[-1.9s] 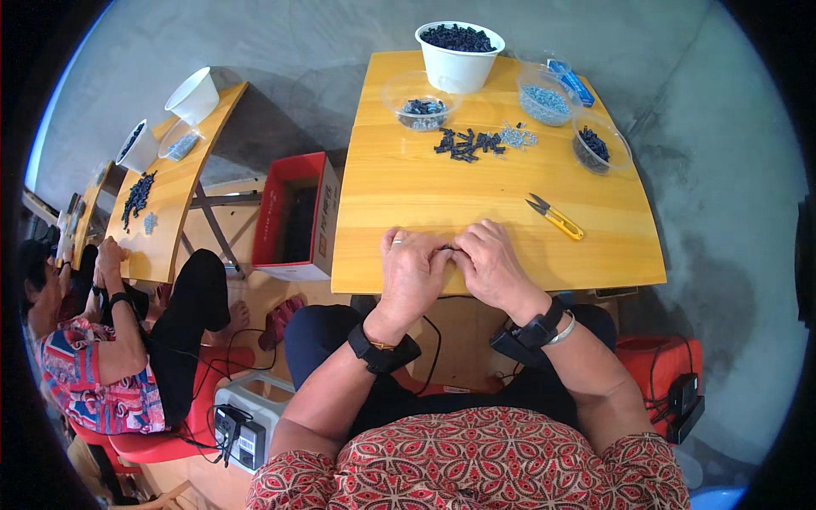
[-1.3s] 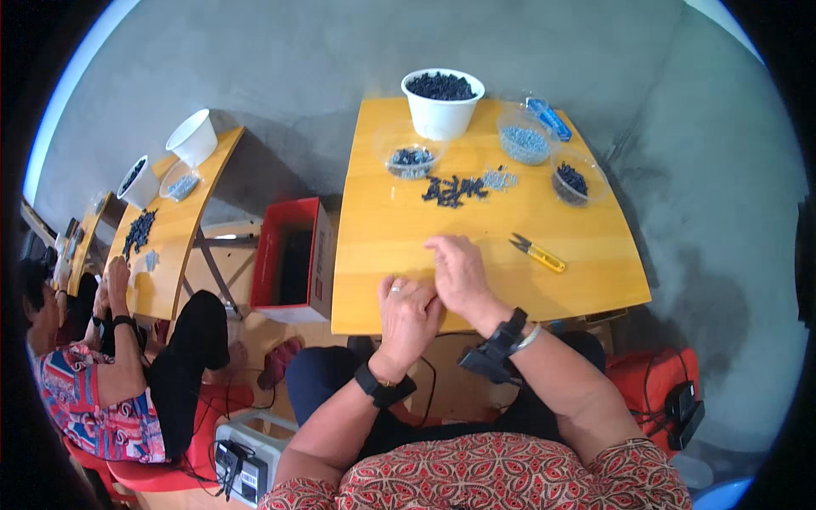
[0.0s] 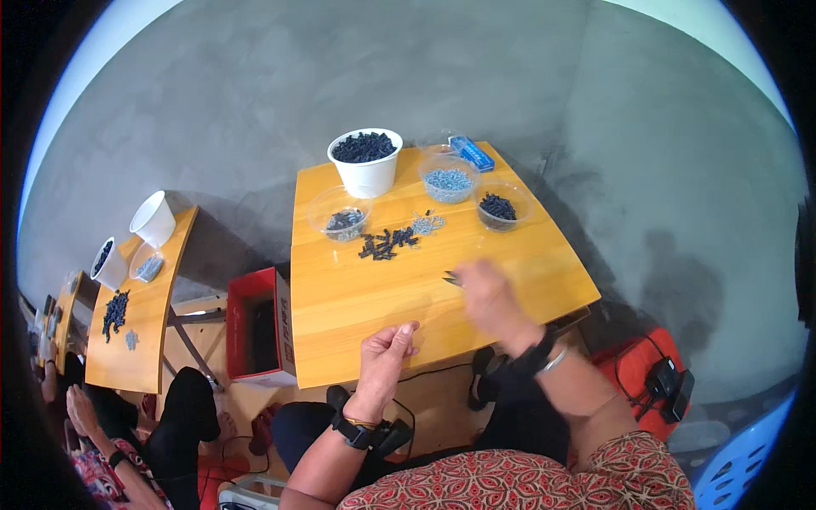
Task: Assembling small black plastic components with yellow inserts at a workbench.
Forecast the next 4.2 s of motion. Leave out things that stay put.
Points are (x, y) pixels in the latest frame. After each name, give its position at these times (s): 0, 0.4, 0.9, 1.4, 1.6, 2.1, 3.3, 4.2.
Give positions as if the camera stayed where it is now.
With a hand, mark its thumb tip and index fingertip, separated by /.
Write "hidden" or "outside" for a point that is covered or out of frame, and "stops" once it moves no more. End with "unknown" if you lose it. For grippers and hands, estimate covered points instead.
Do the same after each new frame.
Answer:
small black plastic component: hidden hidden hidden hidden hidden (396, 272) hidden (370, 310)
left hand: (409, 329)/(418, 333) (406, 332)/(410, 329) (394, 332)/(402, 326) (394, 332)/(403, 325) (394, 330)/(401, 322) (389, 327)/(400, 319) (378, 324)/(383, 314) (375, 314)/(374, 301)
right hand: (468, 285)/(461, 277) (458, 209)/(458, 199) (425, 236)/(425, 233) (407, 239)/(408, 238) (404, 246)/(401, 243) (403, 274)/(394, 268) (400, 261)/(400, 256) (397, 297)/(394, 293)

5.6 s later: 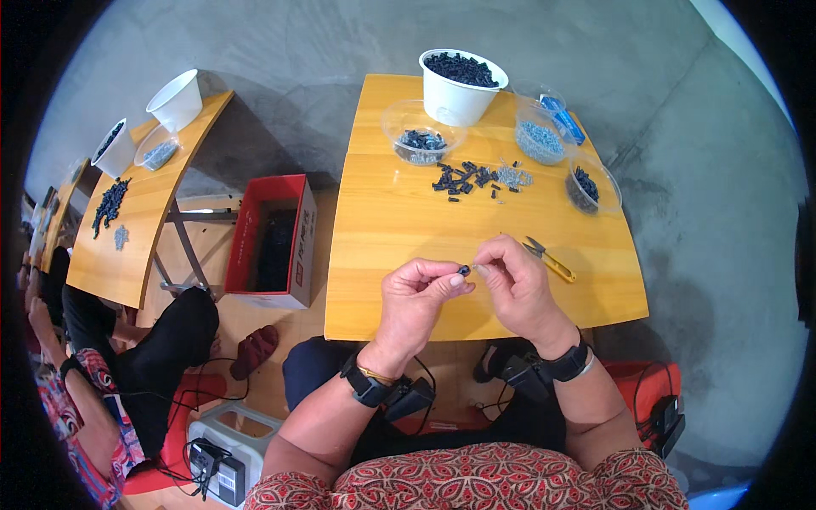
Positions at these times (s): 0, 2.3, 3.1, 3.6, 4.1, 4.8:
small black plastic component: (464, 270) (447, 262) (449, 268) (457, 281) (457, 275) (470, 285)
left hand: (454, 278)/(454, 270) (435, 268)/(441, 258) (439, 273)/(443, 262) (449, 282)/(457, 277) (447, 280)/(452, 270) (470, 293)/(472, 287)
right hand: (487, 268)/(485, 262) (466, 267)/(465, 260) (464, 269)/(465, 264) (465, 283)/(465, 279) (471, 280)/(469, 273) (486, 297)/(485, 294)

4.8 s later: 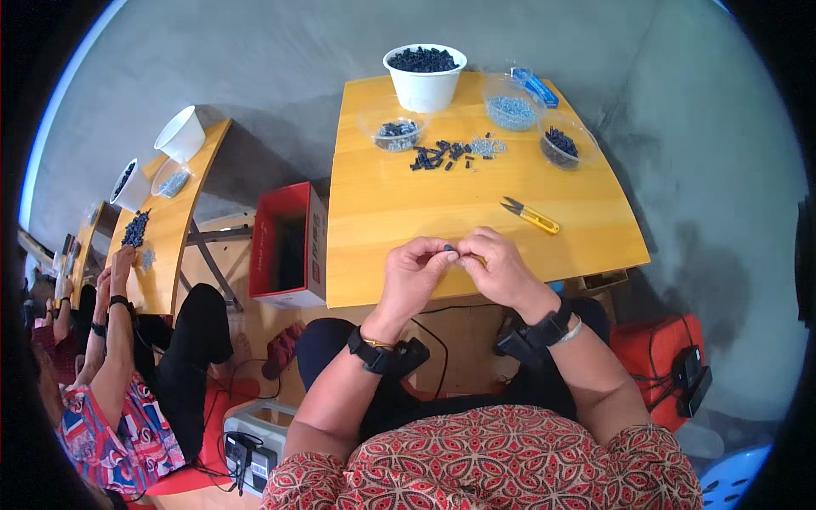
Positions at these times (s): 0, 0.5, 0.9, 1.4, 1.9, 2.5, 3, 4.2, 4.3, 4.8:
small black plastic component: (450, 249) (456, 251) (456, 249) (457, 246) (458, 242) (475, 264) (471, 268) hidden hidden hidden
left hand: (452, 256)/(452, 251) (454, 256)/(451, 252) (452, 265)/(445, 269) (448, 261)/(443, 267) (447, 239)/(449, 254) (466, 277)/(469, 264) (466, 270)/(469, 263) (447, 271)/(453, 269) stops
right hand: (466, 257)/(464, 255) (471, 226)/(467, 223) (444, 222)/(438, 224) (438, 223)/(438, 227) (471, 259)/(470, 240) (496, 261)/(490, 255) (485, 267)/(476, 257) (518, 158)/(510, 148) (512, 163)/(504, 152) (503, 144)/(498, 137)

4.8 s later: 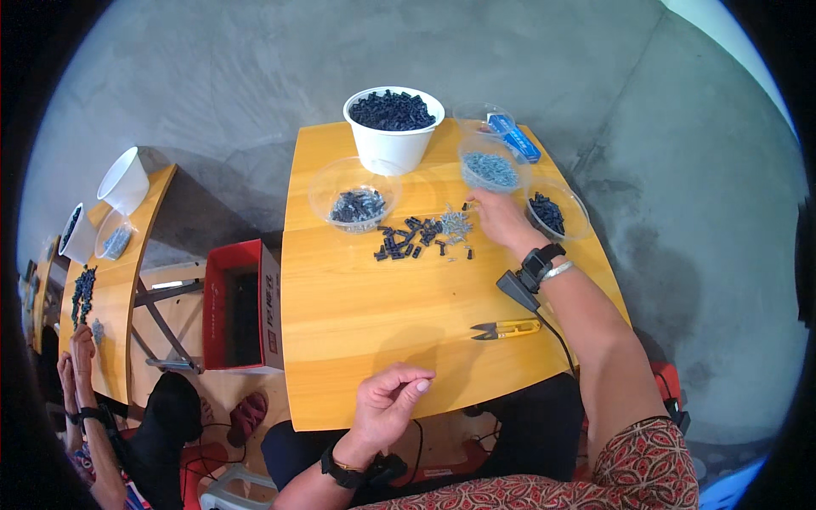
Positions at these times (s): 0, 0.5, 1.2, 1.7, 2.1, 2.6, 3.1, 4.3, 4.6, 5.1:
small black plastic component: hidden hidden hidden hidden (420, 255) (446, 377) (422, 409) (453, 443) (460, 449) (456, 455)
left hand: (425, 383)/(429, 377) (424, 383)/(431, 376) (428, 380)/(434, 374) (430, 383)/(436, 376) (430, 379)/(438, 373) (445, 397)/(440, 366) (404, 410)/(417, 394) (444, 452)/(457, 438) (450, 455)/(462, 436) (451, 454)/(461, 438)
right hand: (480, 209)/(474, 200) (476, 210)/(475, 210) (448, 246)/(448, 244) (432, 252)/(428, 248) (430, 259)/(430, 254) (461, 382)/(463, 374) (461, 416)/(457, 412) (489, 442)/(489, 442) (475, 441)/(478, 441) (468, 448)/(478, 448)

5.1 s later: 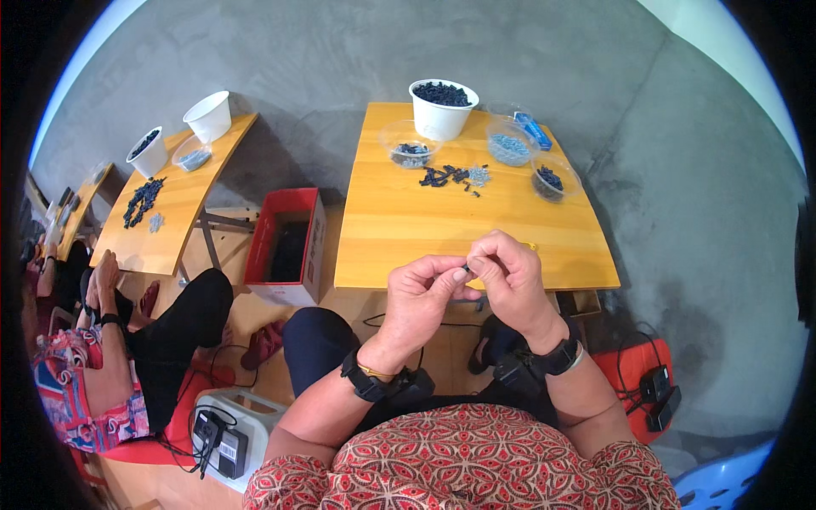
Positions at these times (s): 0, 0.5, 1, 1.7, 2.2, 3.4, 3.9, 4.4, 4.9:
small black plastic component: (465, 269) (462, 259) (445, 267) (423, 257) (429, 254) (458, 270) (459, 274) (449, 270) (447, 262)
tiny black plastic plug: (477, 194) (477, 194) (477, 194) (477, 194) hidden (470, 268) (466, 272) (453, 267) (458, 264)
left hand: (462, 270)/(470, 261) (455, 265)/(465, 259) (440, 268)/(449, 266) (417, 260)/(423, 257) (425, 257)/(430, 257) (448, 276)/(459, 266) (452, 279)/(459, 272) (440, 273)/(448, 270) (431, 257)/(448, 256)
right hand: (474, 256)/(481, 260) (491, 258)/(477, 228) (464, 278)/(456, 244) (487, 195)/(489, 189) (484, 198)/(489, 194) (479, 265)/(477, 264) (471, 266)/(472, 268) (468, 260)/(462, 257) (467, 269)/(467, 262)

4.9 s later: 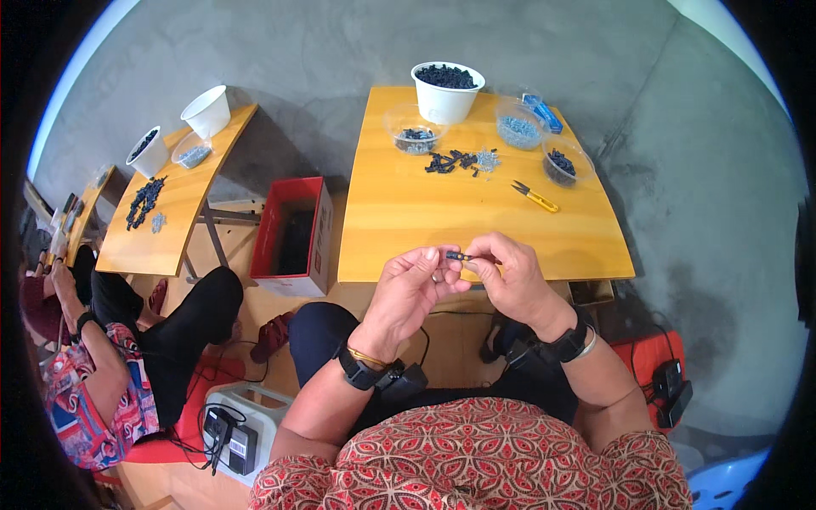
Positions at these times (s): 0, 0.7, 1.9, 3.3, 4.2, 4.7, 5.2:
yellow thread snips: (537, 196) (537, 196) (537, 196) (537, 196) (537, 196) (530, 206) (498, 258)
small black plastic component: (454, 255) (456, 252) hidden (478, 244) (471, 243) (456, 234) (449, 238)
tiny black plastic plug: (465, 258) hidden hidden (485, 241) (475, 239) (459, 228) (454, 234)
left hand: (436, 250)/(455, 248) (455, 255)/(459, 249) (451, 264)/(452, 269) (465, 249)/(471, 250) (465, 249)/(474, 249) (447, 239)/(460, 239) (438, 248)/(448, 241)
right hand: (475, 262)/(475, 255) (467, 255)/(467, 253) (456, 231)/(454, 233) (491, 249)/(486, 231) (507, 213)/(507, 212) (531, 213)/(538, 202) (500, 272)/(492, 243)

